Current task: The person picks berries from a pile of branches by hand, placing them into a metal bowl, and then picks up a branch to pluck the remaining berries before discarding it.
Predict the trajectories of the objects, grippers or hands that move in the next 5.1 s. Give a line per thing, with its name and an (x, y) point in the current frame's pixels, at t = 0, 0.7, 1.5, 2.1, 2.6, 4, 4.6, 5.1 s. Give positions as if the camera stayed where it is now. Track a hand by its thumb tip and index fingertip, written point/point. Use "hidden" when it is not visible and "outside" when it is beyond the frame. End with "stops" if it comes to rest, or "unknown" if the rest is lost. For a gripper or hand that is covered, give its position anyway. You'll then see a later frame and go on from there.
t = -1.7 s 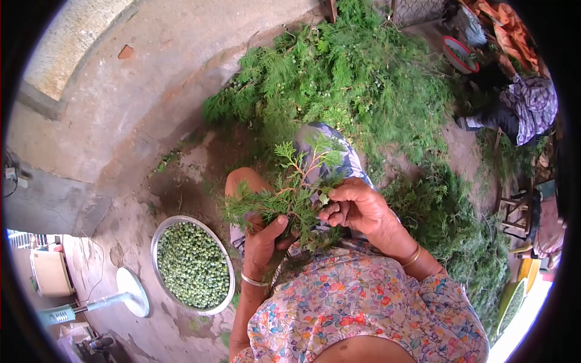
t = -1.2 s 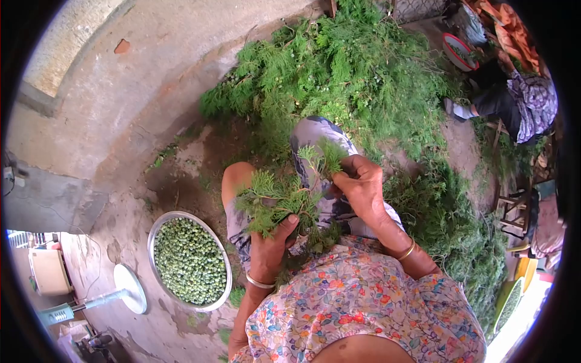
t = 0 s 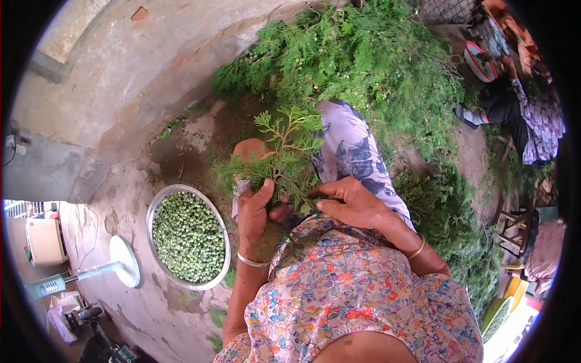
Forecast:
green cypress sprig: (277, 163) (259, 163) (271, 160) (253, 157) (277, 164) (327, 162) (344, 156) (346, 161)
handful of green berries: hidden (388, 165) (368, 180) (349, 192) hidden (427, 158) hidden hidden
left hand: (268, 178)/(274, 176) (242, 182)/(248, 183) (266, 177)/(272, 178) (245, 181)/(245, 183) (270, 186)/(267, 168) (306, 185)/(305, 174) (351, 193)/(347, 174) (350, 193)/(344, 181)
right hand: (319, 205)/(313, 200) (389, 145)/(382, 148) (306, 196)/(309, 207) (354, 180)/(337, 189) (346, 176)/(338, 182) (426, 142)/(423, 137) (395, 161)/(390, 168) (380, 184)/(388, 178)

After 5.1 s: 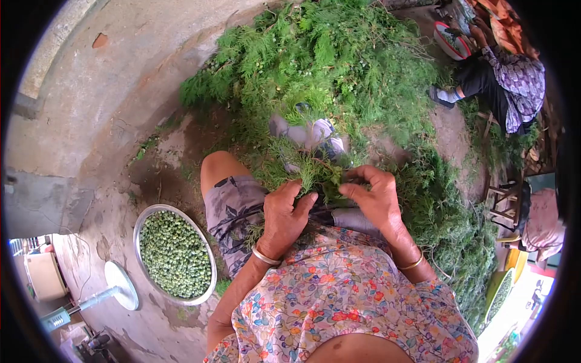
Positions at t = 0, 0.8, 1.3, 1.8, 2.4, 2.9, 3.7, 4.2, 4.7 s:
green cypress sprig: (304, 165) (318, 168) (320, 163) (321, 166) (309, 165) (304, 161) (302, 165) (303, 168) (289, 164)
left hand: (312, 198)/(304, 186) (311, 196)/(311, 188) (308, 195)/(297, 198) (308, 197)/(304, 192) (298, 187)/(293, 184) (301, 189)/(292, 194) (290, 189)/(290, 189) (291, 191)/(291, 186) (271, 176)/(271, 173)
right hand: (343, 185)/(352, 177) (359, 158)/(359, 169) (365, 170)/(364, 167) (383, 145)/(384, 145) (351, 199)/(356, 194) (344, 188)/(350, 186) (378, 169)/(369, 174) (343, 187)/(344, 177) (343, 188)/(341, 190)

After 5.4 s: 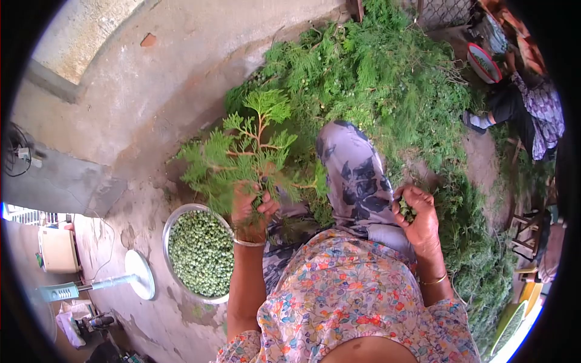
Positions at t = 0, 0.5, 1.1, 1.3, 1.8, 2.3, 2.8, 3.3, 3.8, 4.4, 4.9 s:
green cypress sprig: (252, 154) (287, 112) hidden hidden hidden hidden hidden hidden hidden hidden hidden
handful of green berries: (406, 210) (395, 217) (377, 179) (320, 180) (284, 191) (252, 230) hidden hidden hidden hidden hidden
green cypress branch with berries: hidden hidden hidden hidden hidden hidden hidden hidden (334, 69) (313, 74) (320, 51)
left hand: (251, 188)/(255, 181) (292, 138)/(295, 144) (328, 160)/(353, 166) (298, 161)/(316, 154) (272, 171)/(280, 166) (240, 218)/(246, 214) (202, 247)/(195, 246) (300, 139)/(300, 143) (332, 161)/(326, 149) (293, 117)/(297, 118) (298, 114)/(301, 111)
right hand: (409, 190)/(401, 193) (392, 199)/(385, 201) (386, 161)/(369, 164) (339, 168)/(317, 157) (292, 183)/(262, 163) (269, 214)/(260, 197) (353, 163)/(350, 156) (352, 93)/(350, 91) (359, 79)/(356, 80) (347, 96)/(346, 98) (312, 109)/(313, 110)

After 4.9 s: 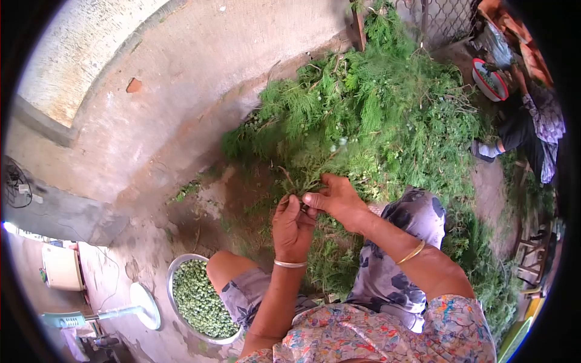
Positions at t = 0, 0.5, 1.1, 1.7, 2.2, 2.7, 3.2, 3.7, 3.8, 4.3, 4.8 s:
green cypress branch with berries: (310, 165) (317, 164) (285, 215) (297, 196) (301, 193) (340, 174) (509, 209) hidden hidden hidden hidden
few green berries: (340, 143) (313, 136) (269, 189) (220, 198) (222, 225) hidden hidden hidden hidden hidden hidden
left hand: (292, 197)/(295, 191) (276, 211)/(278, 205) (269, 191)/(273, 182) (225, 200)/(225, 189) (218, 230)/(223, 219) (172, 277)/(163, 270) (286, 234)/(281, 230) (308, 270)/(307, 272) (306, 274)/(304, 276) (311, 273)/(307, 273) (299, 276)/(297, 274)
right hand: (307, 196)/(309, 191) (314, 194)/(310, 187) (328, 222)/(309, 207) (341, 209)/(328, 203) (342, 199)/(329, 192) (358, 183)/(354, 167) (518, 235)/(523, 221) (398, 174)/(399, 159) (378, 174)/(377, 159) (378, 177)/(378, 160) (382, 182)/(384, 162)

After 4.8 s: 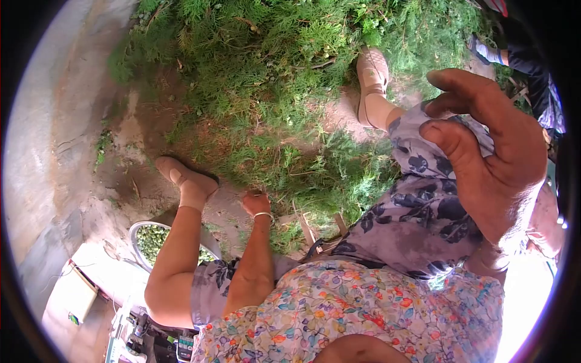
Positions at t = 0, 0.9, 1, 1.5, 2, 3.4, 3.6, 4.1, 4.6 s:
long-stemmed cypress branch: hidden hidden hidden hidden hidden (298, 234) (298, 239) (526, 181) hidden
left hand: (262, 193)/(258, 191) (343, 161)/(343, 158) (339, 159)/(341, 156) (308, 162)/(307, 162) (344, 203)/(349, 194) (105, 317)/(101, 308) (135, 308)/(135, 307) (93, 288)/(87, 274) (241, 148)/(241, 144)
right hand: (430, 125)/(441, 72) (454, 145)/(471, 86) (452, 148)/(469, 92) (443, 125)/(456, 87) (374, 208)/(372, 189) (363, 174)/(350, 176) (433, 154)/(377, 149) (548, 199)/(547, 187) (530, 210)/(529, 202)

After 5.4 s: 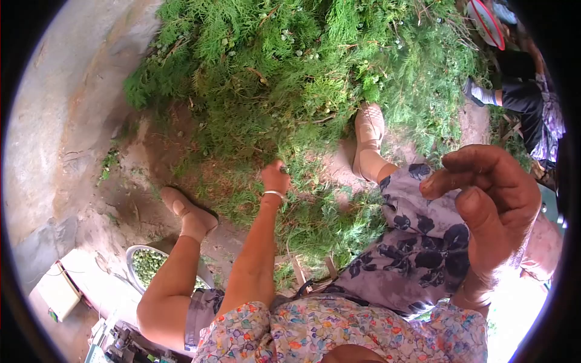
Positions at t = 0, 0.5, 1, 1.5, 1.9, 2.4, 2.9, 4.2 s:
left hand: (284, 173)/(281, 162) (300, 157)/(293, 152) (272, 180)/(264, 170) (297, 159)/(296, 158) (308, 140)/(305, 138) (307, 174)/(306, 171) (328, 144)/(321, 144) (295, 281)/(301, 261)
right hand: (468, 189)/(453, 157) (464, 211)/(450, 166) (469, 220)/(462, 174) (468, 230)/(466, 182) (482, 191)/(473, 167) (490, 216)/(482, 181) (475, 209)/(477, 175) (335, 289)/(350, 285)

